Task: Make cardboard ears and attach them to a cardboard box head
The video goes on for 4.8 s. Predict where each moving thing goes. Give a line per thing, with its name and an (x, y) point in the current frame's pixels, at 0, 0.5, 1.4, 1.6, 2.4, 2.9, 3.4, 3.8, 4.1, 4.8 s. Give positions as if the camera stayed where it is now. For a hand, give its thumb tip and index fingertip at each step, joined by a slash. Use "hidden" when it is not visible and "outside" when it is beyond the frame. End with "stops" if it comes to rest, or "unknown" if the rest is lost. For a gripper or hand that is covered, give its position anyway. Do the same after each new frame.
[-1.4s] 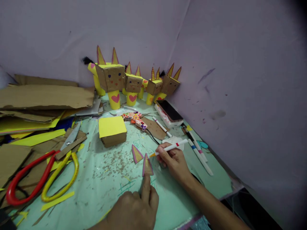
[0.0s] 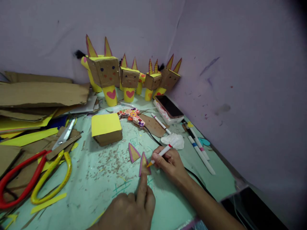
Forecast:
white marker with red band and yellow tip: (161, 155) (164, 156) (167, 157) stops
left hand: (140, 201)/(145, 190) (140, 205)/(146, 190) (142, 210)/(147, 190) (142, 208)/(147, 189) (142, 212)/(148, 190) (142, 208)/(148, 188) (143, 208)/(148, 188) (142, 207)/(146, 190) stops
right hand: (151, 153)/(152, 161) (155, 155)/(156, 163) (155, 159)/(155, 165) (156, 160)/(156, 166) (156, 161)/(155, 167) (156, 160)/(156, 167) (155, 160)/(155, 167) (154, 160)/(153, 166) (154, 160)/(151, 165) (153, 158)/(148, 158)

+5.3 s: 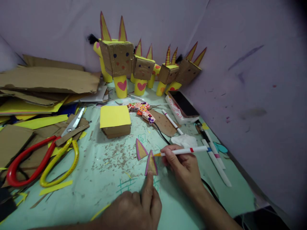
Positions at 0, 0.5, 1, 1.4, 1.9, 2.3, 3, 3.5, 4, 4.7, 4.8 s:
white marker with red band and yellow tip: (181, 151) (177, 151) (177, 152) (179, 153) (187, 165) (192, 168) (187, 162) (192, 174) (182, 154) (175, 156) (175, 156)
left hand: (146, 201)/(152, 189) (146, 201)/(151, 189) (147, 202)/(153, 190) (147, 203)/(152, 190) (149, 199)/(155, 185) (144, 158)/(149, 159) (151, 147)/(147, 147) stops
right hand: (164, 150)/(160, 156) (162, 149)/(157, 153) (161, 151)/(158, 156) (163, 152)/(159, 157) (167, 159)/(161, 160) (174, 158)/(167, 152) (171, 157)/(161, 160) (172, 165)/(164, 158) (165, 149)/(162, 156) (159, 153)/(156, 159) (160, 154)/(158, 162)

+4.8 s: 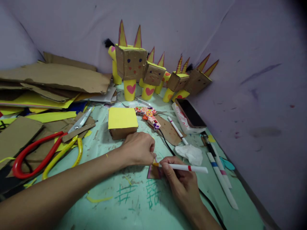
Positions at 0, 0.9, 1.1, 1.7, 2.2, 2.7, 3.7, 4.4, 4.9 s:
white marker with red band and yellow tip: (180, 167) (180, 170) (183, 171) (181, 171) (185, 169) (182, 169) (185, 168) (189, 170) (184, 170)
right hand: (164, 163)/(161, 171) (162, 166)/(159, 173) (165, 166)/(161, 175) (164, 166)/(160, 173) (168, 163)/(163, 167) (166, 164)/(162, 171) (168, 164)/(164, 174) (172, 165)/(168, 176) (169, 167)/(167, 179)

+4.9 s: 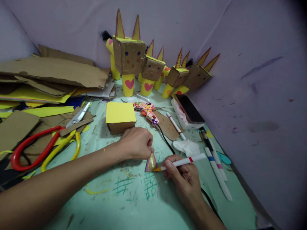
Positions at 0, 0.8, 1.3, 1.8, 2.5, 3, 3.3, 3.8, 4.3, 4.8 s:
right hand: (166, 160)/(164, 172) (166, 162)/(165, 174) (171, 161)/(167, 172) (163, 161)/(160, 166) (163, 162)/(160, 169) (164, 160)/(161, 168) (165, 161)/(161, 167) (164, 161)/(162, 170) (166, 160)/(163, 170) (164, 162)/(162, 173)

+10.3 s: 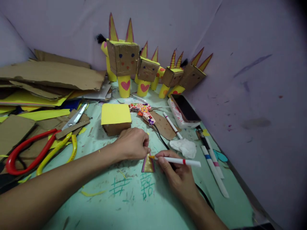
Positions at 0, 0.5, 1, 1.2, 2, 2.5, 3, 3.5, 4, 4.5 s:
white marker with red band and yellow tip: (175, 160) (174, 159) (185, 155) (184, 151) (181, 171) (179, 172) (177, 175) (175, 175) (177, 152) (174, 155)
left hand: (148, 149)/(145, 149) (149, 140)/(142, 150) (129, 214)/(145, 200) (137, 213)/(146, 203) unknown
right hand: (158, 157)/(155, 161) (159, 157)/(156, 164) (171, 151)/(165, 158) (171, 144)/(164, 152) (164, 168)/(158, 173) (161, 170)/(156, 174) (159, 174)/(154, 176) (157, 173)/(153, 175) (164, 149)/(159, 153) (159, 151)/(156, 153)

